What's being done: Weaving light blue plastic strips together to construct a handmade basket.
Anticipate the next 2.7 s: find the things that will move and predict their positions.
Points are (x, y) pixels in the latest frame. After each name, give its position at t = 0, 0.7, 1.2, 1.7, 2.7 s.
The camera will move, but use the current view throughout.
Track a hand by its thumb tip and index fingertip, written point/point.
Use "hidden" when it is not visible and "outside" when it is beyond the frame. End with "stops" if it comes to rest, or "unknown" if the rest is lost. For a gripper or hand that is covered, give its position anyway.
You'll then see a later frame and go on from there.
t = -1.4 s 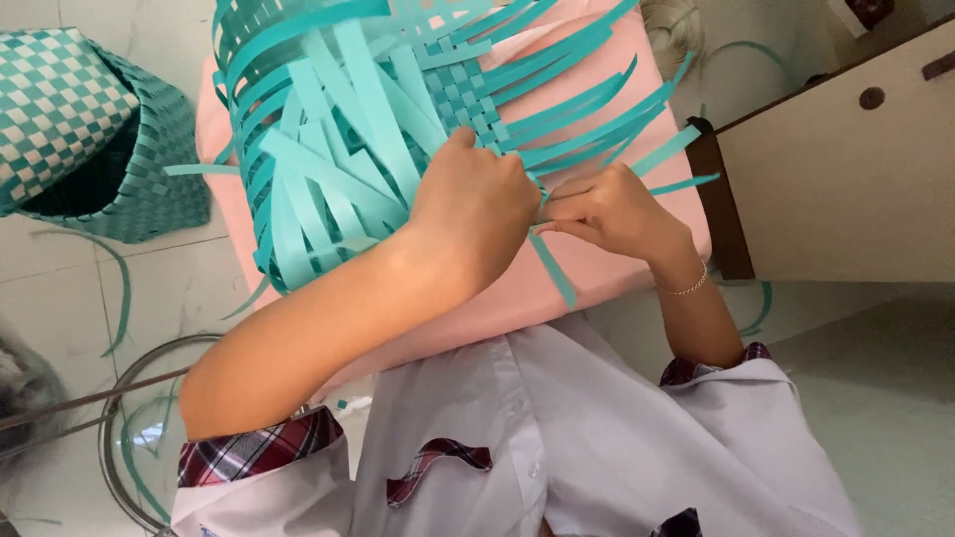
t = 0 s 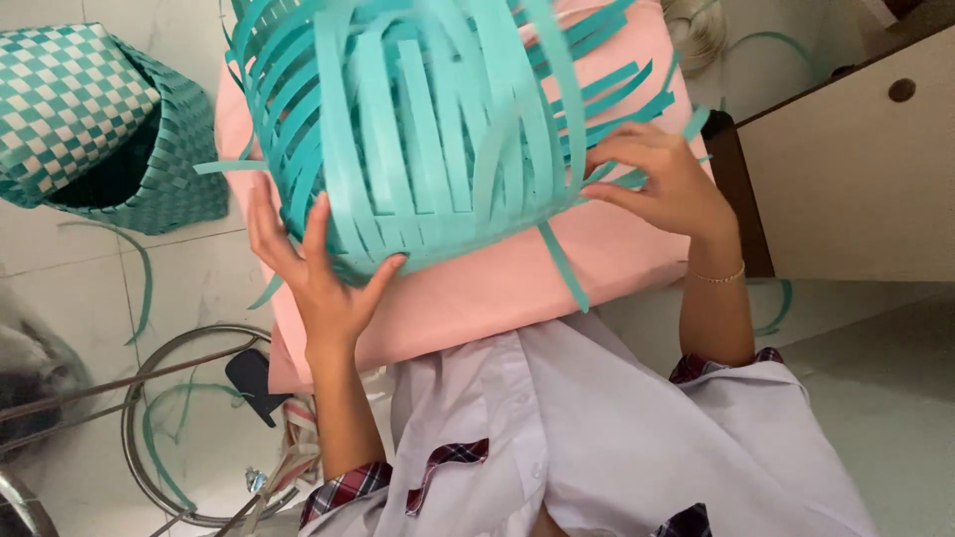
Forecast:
unfinished light blue woven basket: (418, 127) (412, 132) (415, 133) (420, 135) (448, 156)
left hand: (402, 243)/(324, 192) (406, 265)/(333, 250) (330, 327)/(289, 247) (286, 195)/(228, 164) (379, 238)/(339, 198)
right hand: (582, 190)/(584, 172) (573, 188)/(575, 186) (613, 224)/(594, 193) (590, 164)/(571, 171) (494, 191)/(448, 105)

